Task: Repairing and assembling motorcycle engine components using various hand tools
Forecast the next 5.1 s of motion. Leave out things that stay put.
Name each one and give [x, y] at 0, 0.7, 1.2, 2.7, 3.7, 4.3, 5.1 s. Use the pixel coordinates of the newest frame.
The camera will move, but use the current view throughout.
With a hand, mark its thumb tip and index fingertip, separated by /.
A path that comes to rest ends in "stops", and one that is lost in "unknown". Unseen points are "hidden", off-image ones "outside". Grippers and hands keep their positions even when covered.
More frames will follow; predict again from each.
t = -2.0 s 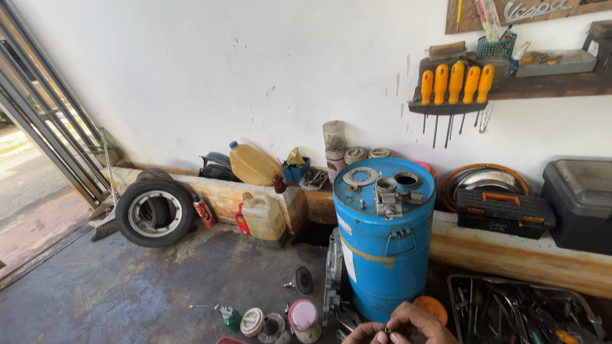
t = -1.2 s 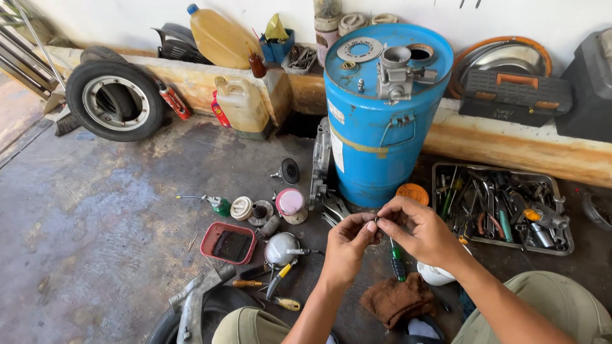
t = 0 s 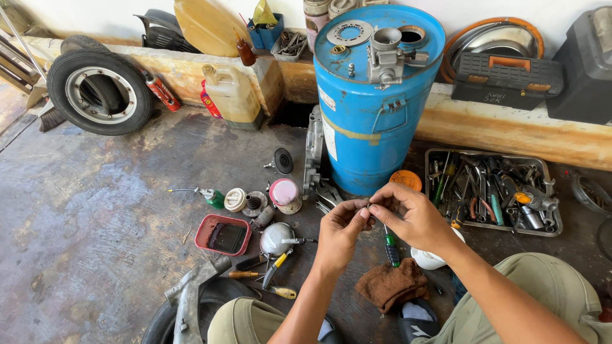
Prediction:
small metal bolt with washer: [368, 205] [368, 205] [370, 208] [376, 200] [374, 210] [369, 219] [368, 223]
left hand: [367, 211]/[366, 205] [366, 210]/[364, 204] [367, 213]/[368, 209] [225, 138]/[225, 108] [340, 211]/[335, 193] [368, 229]/[367, 216] [363, 229]/[367, 221]
right hand: [375, 213]/[370, 206] [376, 212]/[370, 205] [378, 213]/[375, 209] [384, 208]/[383, 198] [383, 216]/[378, 206] [378, 228]/[377, 219] [376, 233]/[375, 218]

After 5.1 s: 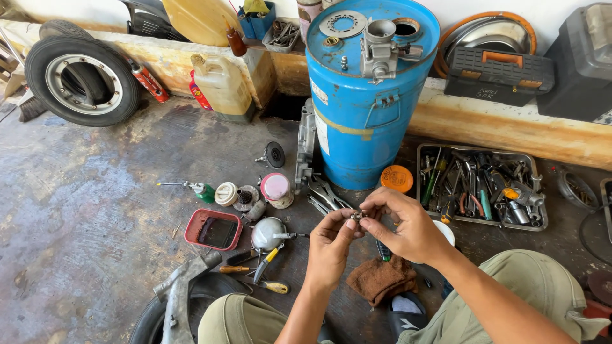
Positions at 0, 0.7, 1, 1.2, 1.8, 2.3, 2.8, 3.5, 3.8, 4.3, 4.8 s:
small metal bolt with washer: [357, 216] [355, 217] [355, 217] [355, 216] [358, 218] [357, 217] [359, 216] [362, 219] [363, 217] [344, 243] [345, 245]
left hand: [352, 223]/[356, 215] [351, 226]/[353, 214] [351, 224]/[353, 213] [351, 225]/[352, 213] [354, 226]/[355, 214] [355, 225]/[356, 213] [355, 224]/[358, 212] [357, 220]/[360, 219] [350, 218]/[356, 219] [337, 224]/[345, 226] [338, 223]/[349, 223]
right hand: [365, 226]/[364, 211] [364, 226]/[363, 216] [365, 226]/[363, 216] [365, 226]/[364, 216] [363, 227]/[366, 217] [366, 225]/[365, 215] [369, 223]/[353, 213] [367, 224]/[359, 219] [371, 222]/[364, 218] [346, 250]/[340, 241] [347, 250]/[341, 242]

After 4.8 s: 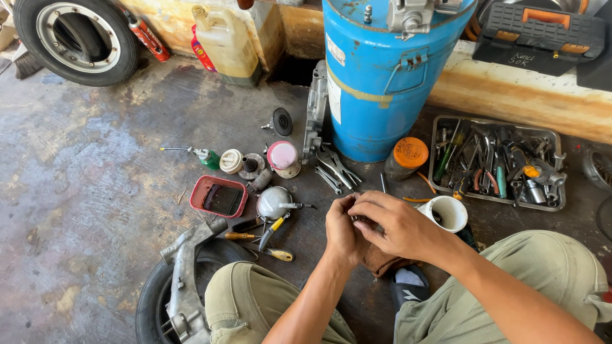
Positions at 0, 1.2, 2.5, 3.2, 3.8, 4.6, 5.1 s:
small metal bolt with washer: [354, 219] [386, 191] [305, 225] [108, 332] [70, 329] [115, 316] [153, 301]
left hand: [347, 196]/[358, 197] [362, 190]/[374, 189] [287, 198]/[302, 180] [71, 311]/[105, 251] [69, 322]/[86, 291] [102, 325]/[111, 312] [150, 320]/[152, 310]
right hand: [357, 224]/[350, 216] [394, 188]/[389, 182] [313, 233]/[307, 226] outside outside [126, 319]/[112, 314] [159, 302]/[153, 295]

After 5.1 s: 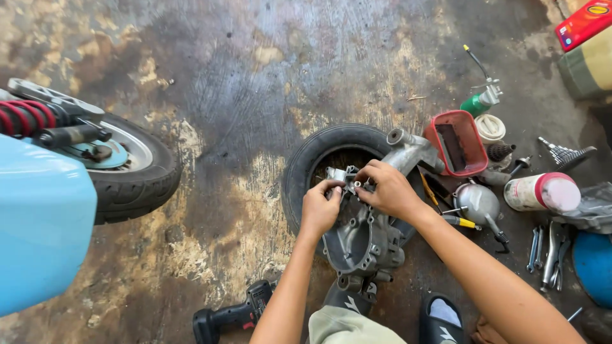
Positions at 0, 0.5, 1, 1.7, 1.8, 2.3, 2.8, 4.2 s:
small metal bolt with washer: [356, 184] [356, 186] [358, 187] [365, 186] [375, 189] outside outside outside
left hand: [338, 192]/[344, 187] [344, 195]/[353, 187] [346, 194]/[356, 186] [360, 191]/[364, 186] [369, 191]/[372, 187] outside outside outside
right hand: [358, 191]/[361, 181] [357, 194]/[360, 183] [359, 195]/[363, 185] [369, 188]/[369, 182] [376, 193]/[379, 184] outside outside outside

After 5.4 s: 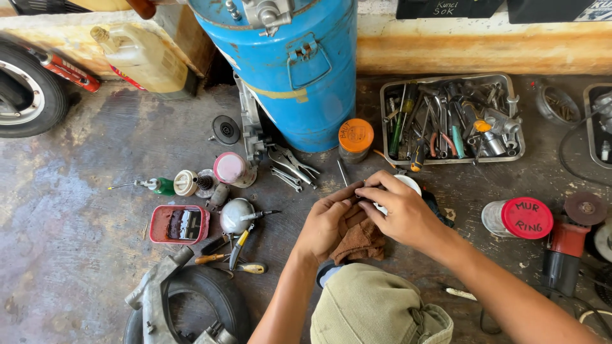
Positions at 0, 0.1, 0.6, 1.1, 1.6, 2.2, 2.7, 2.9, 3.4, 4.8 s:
small metal bolt with washer: [357, 196] [357, 197] [353, 198] [352, 204] [397, 158] [398, 149] [396, 149] [386, 144] hidden hidden
orange jar lid with handwriting: [356, 135] [356, 135] [356, 135] [356, 135] [356, 135] [363, 139] [364, 142] [365, 142] [366, 140] [366, 124]
left hand: [347, 207]/[358, 184] [348, 204]/[359, 184] [348, 202]/[348, 189] [345, 201]/[349, 196] [344, 148]/[346, 145] [363, 133]/[361, 126] [353, 162]/[361, 129] [357, 164]/[360, 126] [365, 162]/[357, 128] [369, 157]/[353, 105]
right hand: [362, 205]/[357, 195] [363, 202]/[358, 194] [363, 211]/[359, 197] [359, 210]/[357, 199] [406, 160]/[406, 156] [403, 149]/[402, 145] [397, 150]/[397, 143] [393, 146]/[384, 145] [361, 163]/[371, 136] [375, 122]/[371, 128]

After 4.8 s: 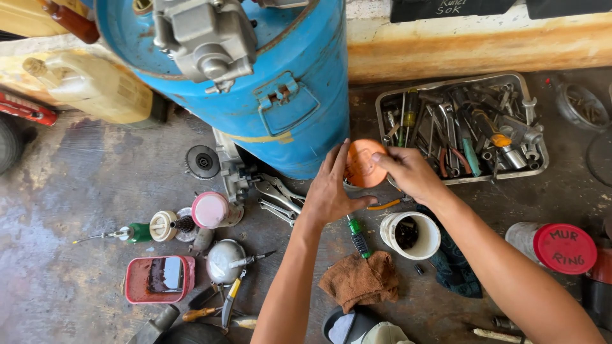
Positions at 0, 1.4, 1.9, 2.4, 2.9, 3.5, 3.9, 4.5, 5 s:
small metal bolt with washer: hidden hidden hidden hidden hidden hidden [382, 187] [372, 199] [362, 210]
orange jar lid with handwriting: [365, 162] [363, 166] [364, 167] [368, 175] [362, 173] [358, 172] stops
left hand: [372, 201]/[347, 139] [364, 188]/[356, 146] [363, 192]/[357, 147] [363, 199]/[366, 156] [371, 198]/[354, 152] [373, 188]/[351, 161] [371, 223]/[368, 214] [369, 228]/[369, 225] [345, 233]/[348, 232]
right hand: [376, 159]/[371, 165] [380, 169]/[377, 163] [380, 167]/[375, 164] [389, 170]/[384, 168] [408, 177]/[391, 169] [401, 178]/[393, 168] [389, 181]/[381, 187] [395, 192]/[384, 204] [369, 210]/[361, 204]

